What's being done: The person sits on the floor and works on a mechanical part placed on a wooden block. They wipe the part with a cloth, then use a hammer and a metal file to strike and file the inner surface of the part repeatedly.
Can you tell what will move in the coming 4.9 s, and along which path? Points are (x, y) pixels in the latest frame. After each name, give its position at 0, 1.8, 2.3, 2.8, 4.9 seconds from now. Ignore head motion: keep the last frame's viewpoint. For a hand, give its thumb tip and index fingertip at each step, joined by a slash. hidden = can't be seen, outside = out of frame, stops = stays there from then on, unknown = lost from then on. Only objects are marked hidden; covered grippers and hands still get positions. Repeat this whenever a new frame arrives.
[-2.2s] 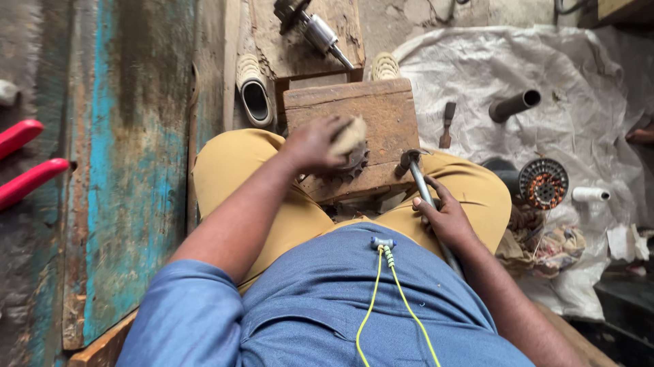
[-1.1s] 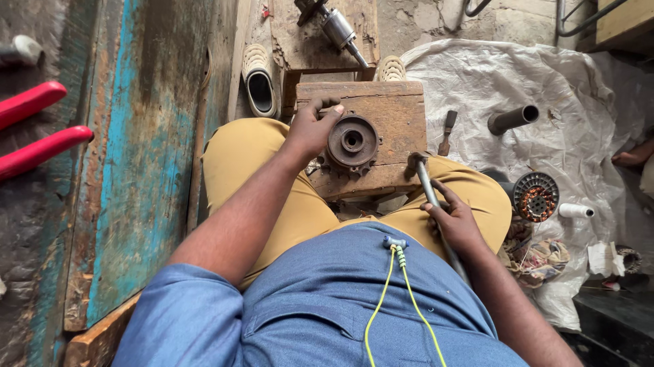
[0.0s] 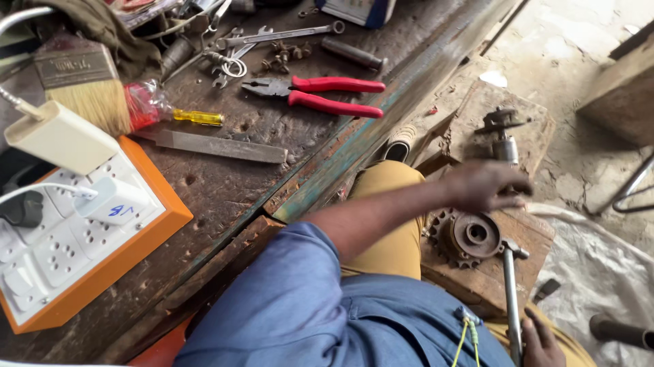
hammer with steel handle: (511, 288) (501, 299) (497, 284) (502, 288) (507, 280)
cylindrical steel punch: (354, 54) hidden (514, 226) (483, 199) (303, 35)
left hand: (524, 208)/(531, 200) (514, 59)/(506, 62) (521, 228)/(529, 227) (485, 205)/(485, 204) unknown
right hand: (524, 321)/(525, 312) (501, 321)/(503, 310) (500, 302)/(504, 290) (506, 313)/(510, 303) (508, 305)/(516, 295)

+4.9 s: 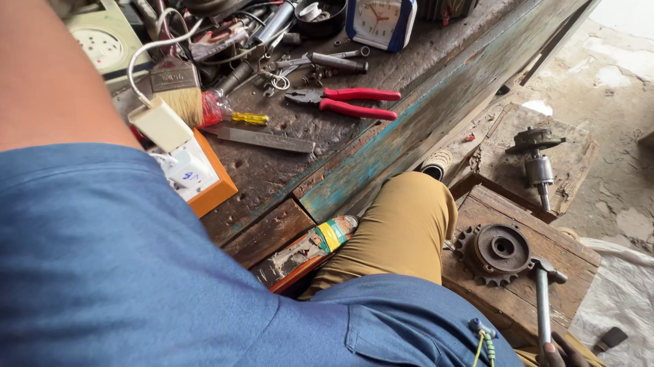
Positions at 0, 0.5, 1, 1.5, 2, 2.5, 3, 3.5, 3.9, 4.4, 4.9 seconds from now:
round finned metal motor end cover: (494, 252) (494, 252) (494, 252) (494, 252) (489, 256) (498, 257) (505, 248) (507, 249) (510, 245) stops
hammer with steel handle: (543, 304) (550, 315) (568, 336) stops
dirty brown cloth: hidden hidden outside (652, 334) (538, 264) (537, 262) (526, 259) (533, 262) (535, 260) (529, 256) (523, 272)
right hand: (544, 331)/(555, 323) (555, 342)/(565, 333) outside outside (508, 263)/(515, 251) (518, 260)/(515, 246) (524, 263)/(516, 252) (521, 269)/(511, 252) (525, 269)/(521, 254) (508, 261)/(524, 254) (532, 263)/(524, 256)

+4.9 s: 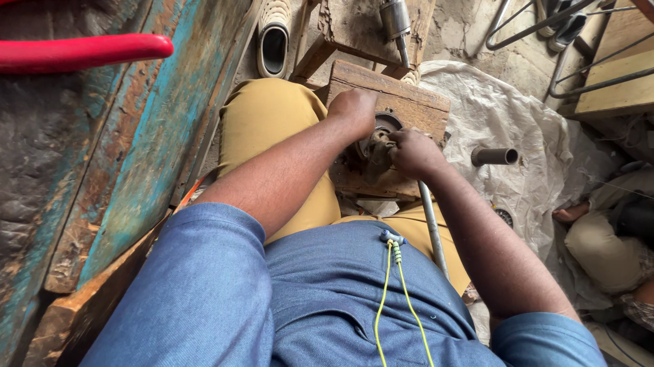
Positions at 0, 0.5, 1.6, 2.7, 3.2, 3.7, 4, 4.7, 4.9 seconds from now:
round finned metal motor end cover: (378, 135) (375, 135) (376, 145) (366, 151) (371, 145) stops
dirty brown cloth: (388, 158) (393, 150) (435, 144) (402, 148) (396, 152) (409, 157) stops
right hand: (396, 148)/(388, 138) (393, 163)/(382, 136) (438, 138)/(428, 135) (392, 158)/(381, 139) (388, 155)/(380, 144) (384, 167)/(379, 152) (385, 174)/(378, 148) (386, 160)/(376, 150) (385, 167)/(373, 150)

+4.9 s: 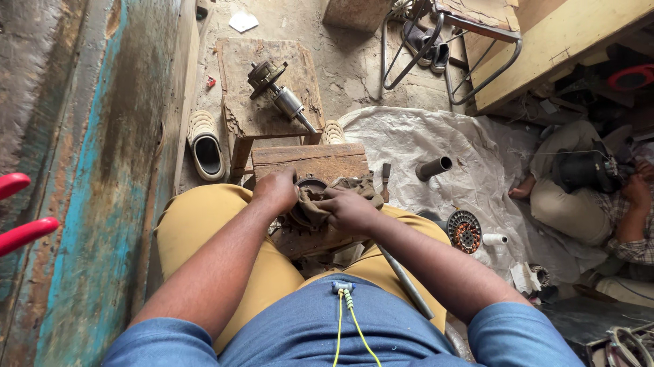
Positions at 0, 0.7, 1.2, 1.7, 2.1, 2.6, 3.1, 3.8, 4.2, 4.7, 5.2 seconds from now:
round finned metal motor end cover: (309, 202) (308, 194) (309, 196) (301, 209) stops
dirty brown cloth: (340, 199) (349, 194) (349, 195) (331, 192) stops
right hand: (325, 214)/(309, 204) (323, 213)/(324, 199) (322, 206)/(324, 203) (319, 208)/(314, 197) (320, 219)/(314, 207) (324, 223)/(314, 213) (324, 215)/(318, 202) (320, 216)/(313, 205) (321, 216)/(320, 208) (317, 210)/(314, 204) (318, 211)/(321, 205)

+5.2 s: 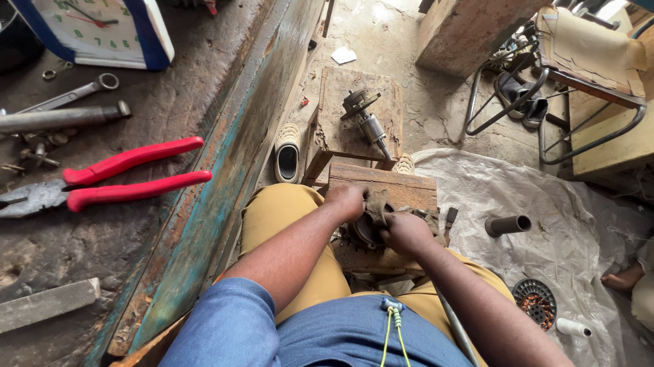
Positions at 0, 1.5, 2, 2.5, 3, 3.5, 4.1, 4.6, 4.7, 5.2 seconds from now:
round finned metal motor end cover: (364, 229) (363, 227) (371, 222) (377, 216) (376, 215) (371, 214) (357, 222) (362, 217) (368, 215) (363, 237)
dirty brown cloth: (396, 215) (399, 214) (398, 210) (458, 214) (473, 209) (434, 212) (397, 213) (398, 213) (402, 214) (498, 211)
left hand: (359, 203)/(366, 190) (355, 202)/(365, 191) (363, 199)/(360, 190) (370, 199)/(363, 191) (368, 194)/(363, 192) (357, 188)/(354, 187) (350, 200)/(349, 196) (349, 197)/(352, 191) (350, 197)/(352, 192) (385, 194)/(387, 177)
right hand: (382, 233)/(385, 227) (389, 228)/(390, 228) (406, 212)/(401, 218) (479, 210)/(464, 203) (498, 207)/(494, 194) (431, 226)/(426, 219) (365, 232)/(363, 218) (394, 230)/(392, 213) (397, 236)/(393, 218) (520, 217)/(522, 204)

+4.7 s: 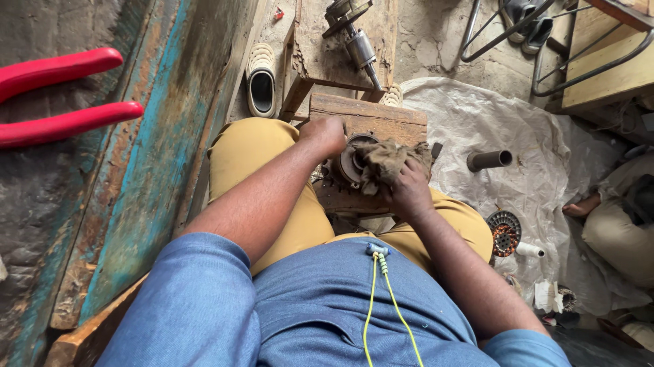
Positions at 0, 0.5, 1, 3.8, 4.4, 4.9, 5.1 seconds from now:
round finned metal motor end cover: (355, 163) (349, 189) (349, 189) (349, 189) (359, 185) (350, 158) (357, 145)
dirty brown cloth: (390, 163) (495, 164) (478, 217) hidden hidden hidden hidden
left hand: (335, 141)/(337, 136) (374, 140)/(378, 120) (420, 204)/(432, 192) unknown
right hand: (382, 186)/(380, 167) (517, 171)/(522, 158) (429, 179)/(425, 168) (459, 209)/(450, 192) (447, 196)/(441, 172) (290, 268)/(263, 231) (165, 293)/(88, 272)

